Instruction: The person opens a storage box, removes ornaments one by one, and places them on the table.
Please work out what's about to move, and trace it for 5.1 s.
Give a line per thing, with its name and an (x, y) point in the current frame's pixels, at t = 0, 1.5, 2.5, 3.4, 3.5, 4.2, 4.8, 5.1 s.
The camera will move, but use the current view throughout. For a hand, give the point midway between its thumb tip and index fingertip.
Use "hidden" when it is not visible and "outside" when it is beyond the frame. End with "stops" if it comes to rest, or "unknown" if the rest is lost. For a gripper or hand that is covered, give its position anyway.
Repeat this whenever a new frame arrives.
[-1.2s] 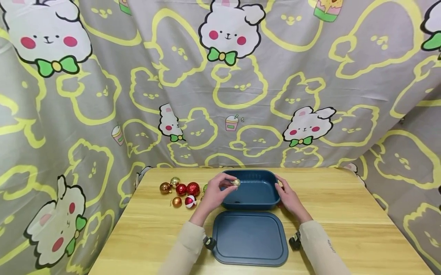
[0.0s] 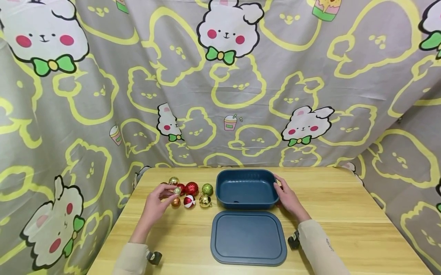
small pale gold ornament: (177, 191) (165, 201) (169, 202) stops
left hand: (176, 193) (163, 201) (168, 203) (169, 203) (168, 203) (194, 193) (230, 195) (234, 197)

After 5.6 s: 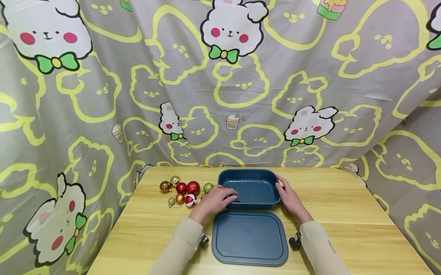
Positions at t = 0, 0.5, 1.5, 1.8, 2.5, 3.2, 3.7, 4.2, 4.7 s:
small dark red ball ornament: (237, 202) (240, 201) (248, 200) (250, 201) (256, 202) (257, 201) (258, 201) (260, 197) (260, 191)
left hand: (238, 198) (241, 201) (250, 202) (252, 202) (257, 203) (258, 204) (260, 204) (262, 200) (262, 194)

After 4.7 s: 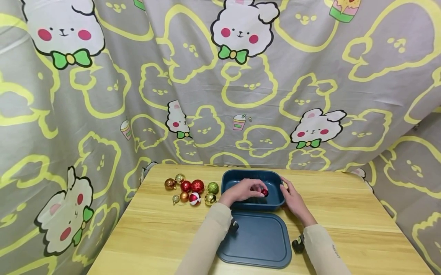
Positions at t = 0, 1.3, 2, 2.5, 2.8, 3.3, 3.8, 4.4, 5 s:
small dark red ball ornament: (265, 192) (250, 187) (234, 186) (217, 185) (204, 186) (187, 189) (171, 191) (168, 195) (170, 196)
left hand: (267, 195) (252, 189) (235, 189) (218, 187) (205, 189) (186, 192) (170, 193) (167, 197) (169, 198)

